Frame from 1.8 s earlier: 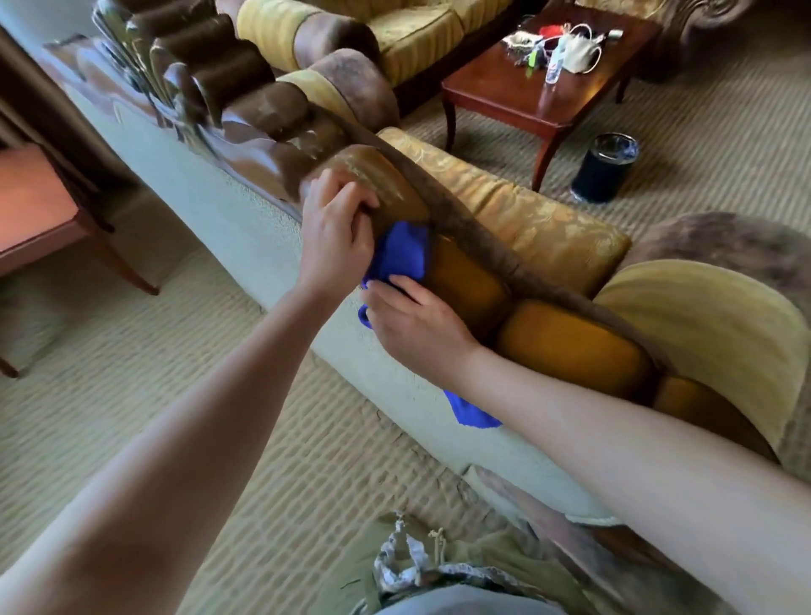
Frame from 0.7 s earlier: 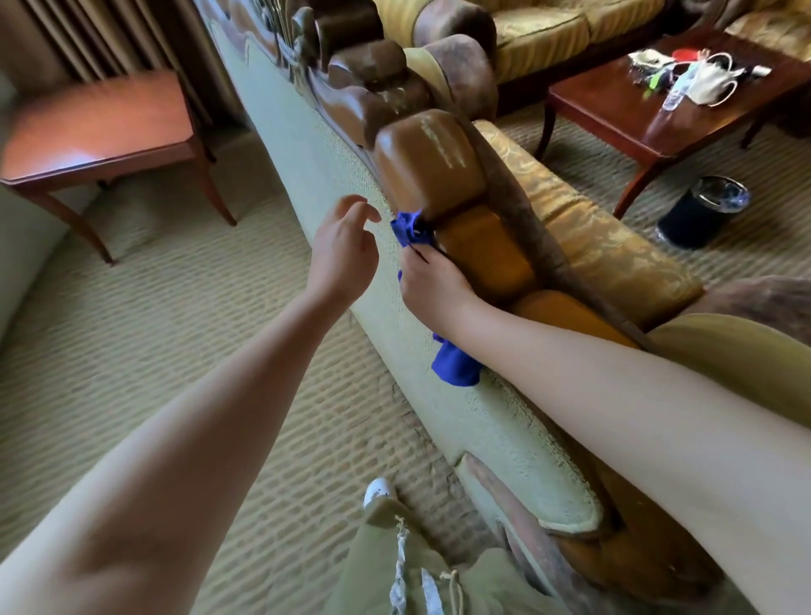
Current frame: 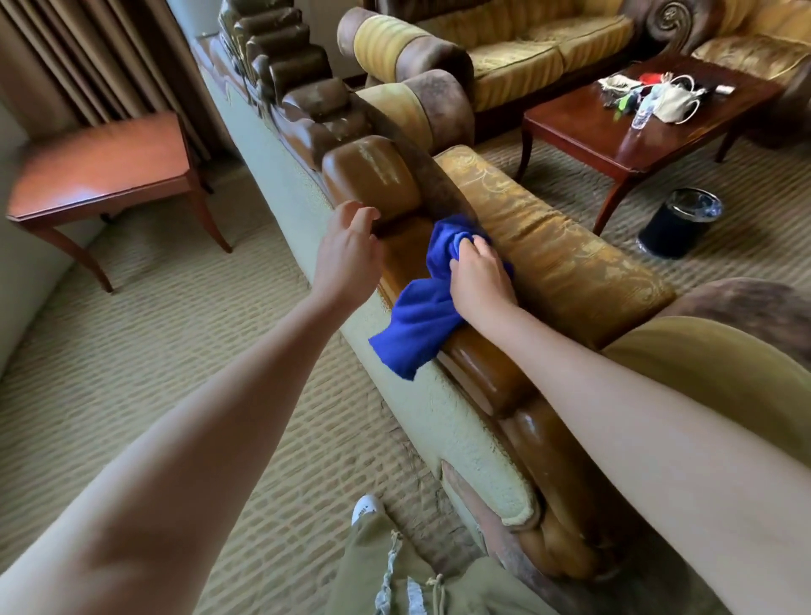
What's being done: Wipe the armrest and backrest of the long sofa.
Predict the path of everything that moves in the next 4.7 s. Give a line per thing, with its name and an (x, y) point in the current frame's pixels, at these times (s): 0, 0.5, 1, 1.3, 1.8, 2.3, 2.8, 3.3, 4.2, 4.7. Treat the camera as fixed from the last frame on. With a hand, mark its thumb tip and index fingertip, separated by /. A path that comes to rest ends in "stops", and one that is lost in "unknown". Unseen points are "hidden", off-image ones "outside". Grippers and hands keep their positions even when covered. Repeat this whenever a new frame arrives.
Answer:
blue cleaning cloth: (431, 298) (421, 283) (427, 303) (418, 286) (433, 302) (508, 315) (437, 213) (365, 168) (362, 193) (352, 163)
left hand: (375, 240)/(370, 219) (369, 228)/(356, 161) (375, 227)/(355, 164) (371, 225)/(354, 162) (376, 230)/(359, 169) (479, 289)/(478, 289) (386, 183)/(389, 217) (338, 146)/(330, 145) (334, 228)/(337, 233) (328, 177)/(340, 168)
right hand: (458, 256)/(462, 240) (437, 221)/(427, 214) (486, 271)/(485, 276) (428, 218)/(436, 225) (487, 271)/(489, 287) (541, 305)/(548, 328) (464, 197)/(460, 197) (376, 164)/(395, 151) (356, 230)/(360, 211) (348, 173)/(375, 158)

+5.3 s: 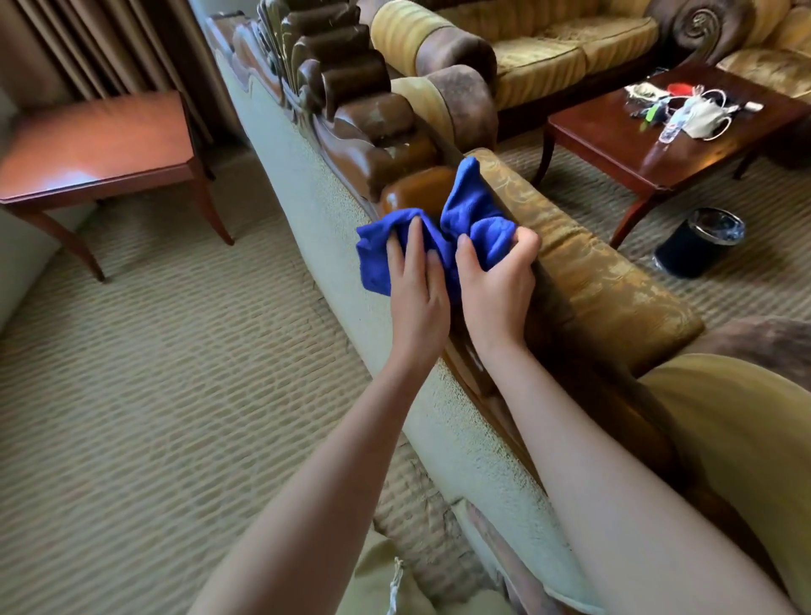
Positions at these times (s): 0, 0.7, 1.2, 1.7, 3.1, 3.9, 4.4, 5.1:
blue cleaning cloth: (441, 238) (437, 226) (434, 203) (446, 214) (499, 273) (484, 244) (503, 300) (471, 249)
left hand: (427, 251)/(411, 218) (448, 227)/(449, 217) (459, 206)/(457, 191) (513, 217)/(487, 227) (529, 253)/(491, 249) (519, 199)/(481, 198) (576, 318)/(524, 321) (526, 220)/(492, 229)
right hand: (467, 239)/(504, 231) (485, 221)/(479, 235) (474, 173)/(453, 185) (512, 240)/(497, 263) (572, 311)/(556, 333) (632, 307)/(608, 307) (626, 303)/(599, 305) (505, 261)/(495, 257)

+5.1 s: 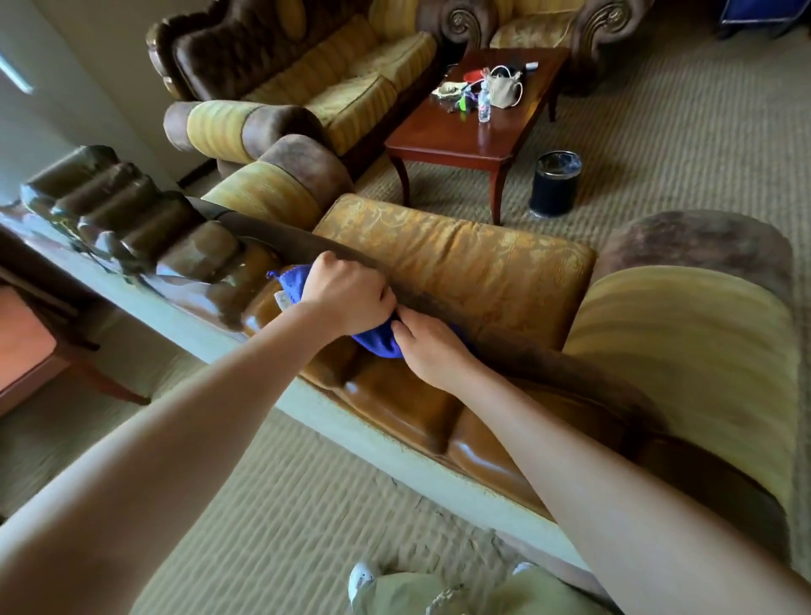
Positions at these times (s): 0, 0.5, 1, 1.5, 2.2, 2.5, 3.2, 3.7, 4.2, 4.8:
blue cleaning cloth: (361, 323) (312, 252) (289, 251) (296, 247) (273, 243) (264, 249) (223, 289) (278, 349) (261, 341) (253, 347)
left hand: (394, 274)/(371, 294) (239, 224)/(258, 226) (232, 216)/(263, 217) (224, 210)/(238, 218) (199, 205)/(229, 206) (189, 209)/(220, 188) (171, 234)/(185, 230) (168, 241)/(182, 241) (165, 235)/(179, 229) (161, 235)/(173, 235)
right hand: (396, 319)/(388, 316) (322, 252)/(325, 270) (295, 249)/(299, 277) (298, 245)/(299, 265) (244, 255)/(252, 234) (241, 259)/(254, 253) (208, 321)/(224, 298) (262, 361)/(262, 361) (256, 349)/(246, 355) (243, 341)/(242, 344)

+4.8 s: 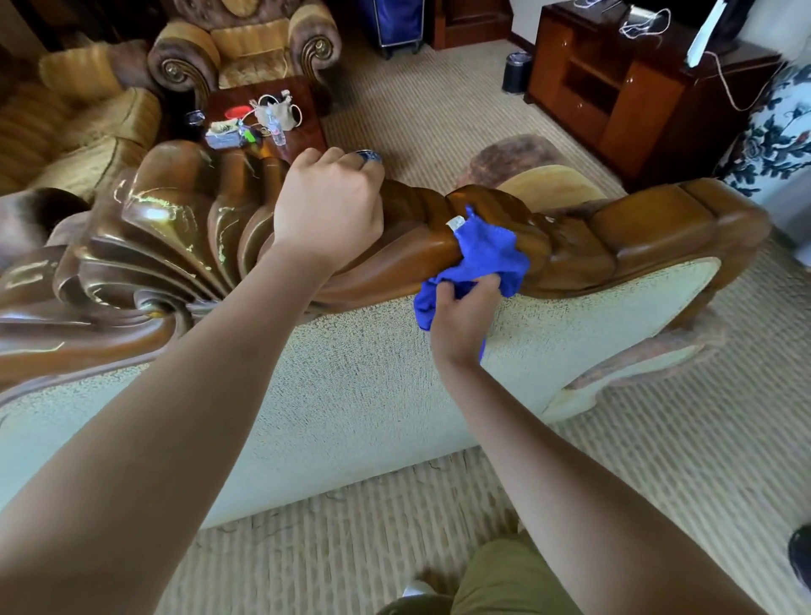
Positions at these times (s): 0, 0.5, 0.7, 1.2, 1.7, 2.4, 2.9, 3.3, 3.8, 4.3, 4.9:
blue cleaning cloth: (475, 266) (464, 276) (479, 283) (485, 276) (461, 286) (408, 262) (405, 281) (350, 312) (349, 315) (372, 298) (422, 273)
left hand: (364, 189)/(355, 196) (363, 189)/(356, 193) (362, 190)/(357, 193) (360, 192)/(357, 192) (361, 196)/(359, 202) (347, 186)/(358, 192) (355, 188)/(364, 196) (252, 201)/(269, 184) (269, 229)/(266, 187) (291, 221)/(278, 201) (294, 205)/(275, 205)
right hand: (446, 280)/(457, 275) (444, 280)/(457, 272) (463, 281)/(478, 274) (457, 274)/(468, 270) (441, 283)/(446, 278) (391, 265)/(388, 272) (368, 280)/(376, 272) (325, 300)/(333, 279) (329, 315)/(324, 296) (353, 280)/(351, 284) (414, 246)/(413, 252)

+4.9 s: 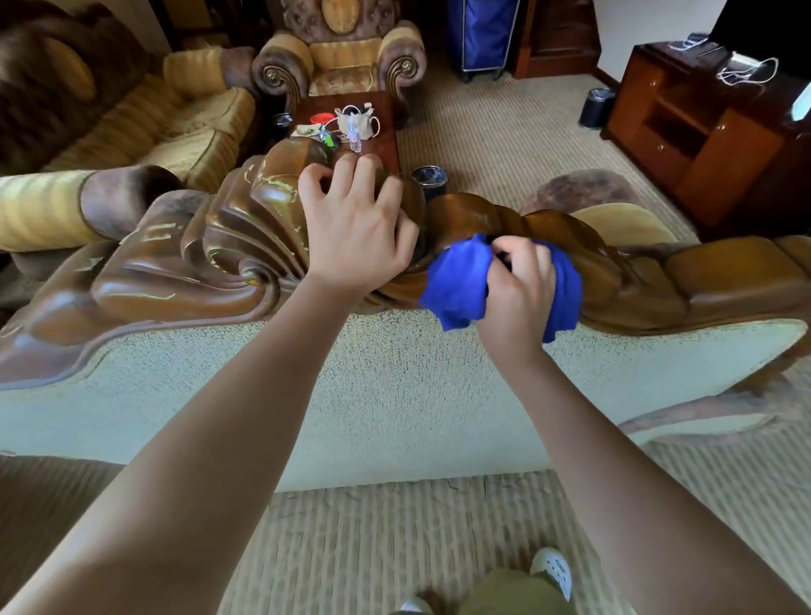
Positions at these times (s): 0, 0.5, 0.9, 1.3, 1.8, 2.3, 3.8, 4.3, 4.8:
blue cleaning cloth: (492, 285) (445, 306) (458, 298) (524, 274) (500, 281) (487, 287) (439, 331) (430, 329) (470, 247)
left hand: (390, 206)/(372, 203) (392, 205)/(379, 199) (390, 204)/(377, 201) (393, 198)/(379, 199) (393, 196)/(380, 199) (389, 194)/(381, 199) (353, 346)/(364, 326) (356, 333)/(372, 318) (408, 244)/(414, 236)
right hand: (489, 258)/(487, 264) (443, 291)/(435, 290) (467, 282)/(457, 284) (525, 266)/(519, 262) (508, 283)/(501, 274) (493, 292)/(490, 274) (430, 344)/(430, 306) (438, 321)/(431, 310) (444, 220)/(447, 201)

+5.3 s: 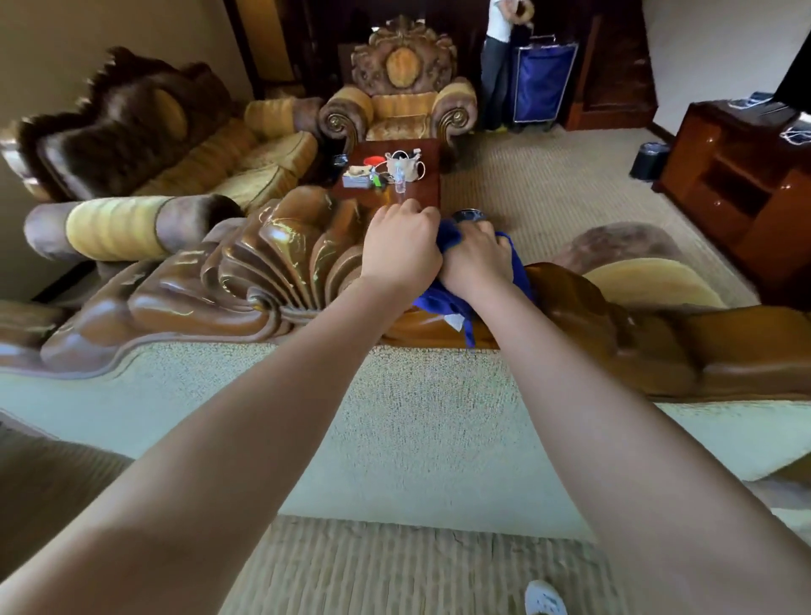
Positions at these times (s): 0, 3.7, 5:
blue cleaning cloth: (463, 276) (465, 249) (380, 244)
left hand: (421, 228)/(422, 224) (416, 250)/(400, 220) (329, 250)/(293, 220)
right hand: (442, 243)/(442, 235) (447, 248)/(467, 251) (385, 242)/(368, 226)

